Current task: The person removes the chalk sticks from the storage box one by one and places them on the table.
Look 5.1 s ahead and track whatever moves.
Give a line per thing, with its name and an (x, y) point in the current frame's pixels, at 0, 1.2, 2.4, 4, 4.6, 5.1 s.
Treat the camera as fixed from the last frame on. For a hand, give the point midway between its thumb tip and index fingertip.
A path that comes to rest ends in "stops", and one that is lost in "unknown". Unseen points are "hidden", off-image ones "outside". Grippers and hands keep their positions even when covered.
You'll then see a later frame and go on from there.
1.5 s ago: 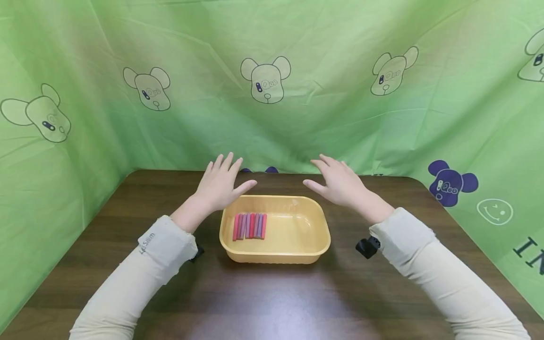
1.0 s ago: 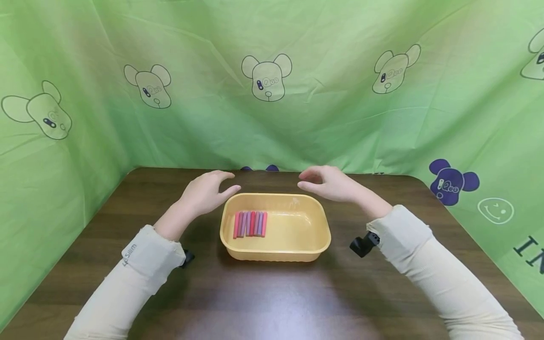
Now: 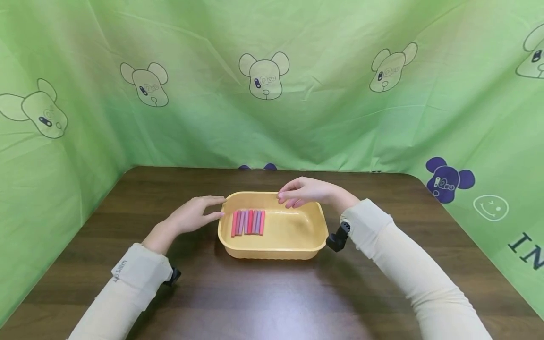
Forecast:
right hand: (293, 198) (280, 208) (279, 221) (280, 224) (280, 223) (281, 216)

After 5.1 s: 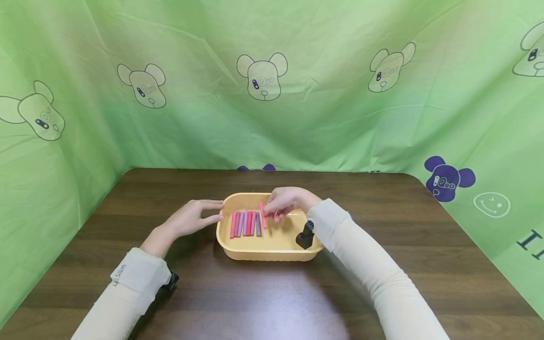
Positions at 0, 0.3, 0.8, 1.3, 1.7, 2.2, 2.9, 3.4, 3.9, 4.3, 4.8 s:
bright pink chalk stick: (264, 215) (265, 210) (272, 205) (280, 205) (294, 205) (306, 206) (331, 209) (335, 218) (332, 225) stops
right hand: (280, 217) (282, 212) (289, 206) (298, 207) (310, 208) (324, 208) (347, 212) (352, 221) (349, 226) (346, 227) (348, 222)

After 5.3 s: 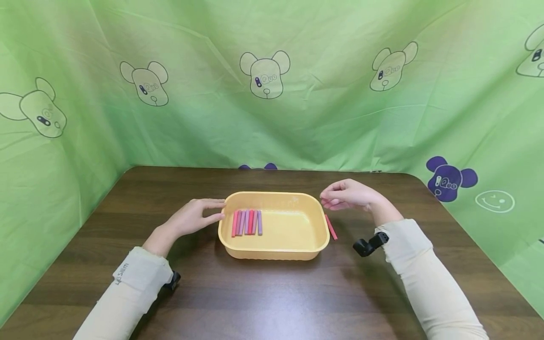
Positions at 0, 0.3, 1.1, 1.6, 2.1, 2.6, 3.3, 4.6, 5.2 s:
purple chalk stick: (260, 223) (260, 223) (260, 223) (260, 223) (260, 223) (260, 223) (261, 222) (266, 209) (277, 206)
right hand: (336, 198) (318, 196) (289, 201) (280, 209) (278, 217) (277, 221) (275, 222) (281, 211) (292, 206)

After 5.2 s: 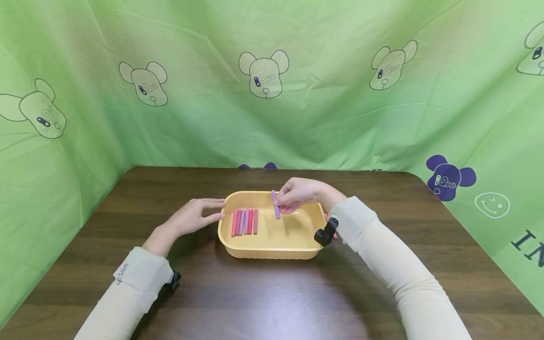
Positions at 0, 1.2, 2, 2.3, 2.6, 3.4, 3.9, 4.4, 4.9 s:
purple chalk stick: (276, 205) (298, 205) (318, 206) (323, 207) (329, 211) (338, 219) (337, 223) stops
right hand: (291, 206) (312, 206) (332, 208) (337, 209) (344, 212) (353, 219) (352, 223) (351, 224) (350, 213)

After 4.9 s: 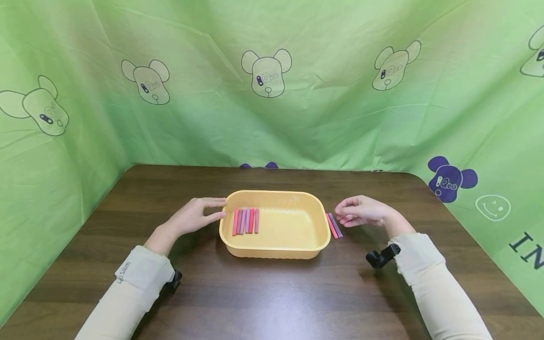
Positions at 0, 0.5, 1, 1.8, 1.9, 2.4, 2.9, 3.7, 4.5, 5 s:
right hand: (351, 214) (335, 200) (309, 199) (284, 203) (283, 204) (276, 212) (274, 218) (272, 221) (272, 221) (275, 215)

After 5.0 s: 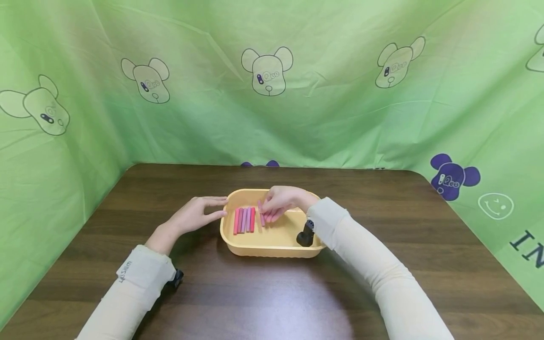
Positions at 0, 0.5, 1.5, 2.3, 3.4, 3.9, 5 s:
dusty pink chalk stick: (262, 213) (267, 208) (286, 202) (307, 200) (333, 205) (344, 211) (345, 220)
right hand: (276, 214) (281, 209) (300, 203) (320, 202) (348, 206) (358, 211) (358, 221)

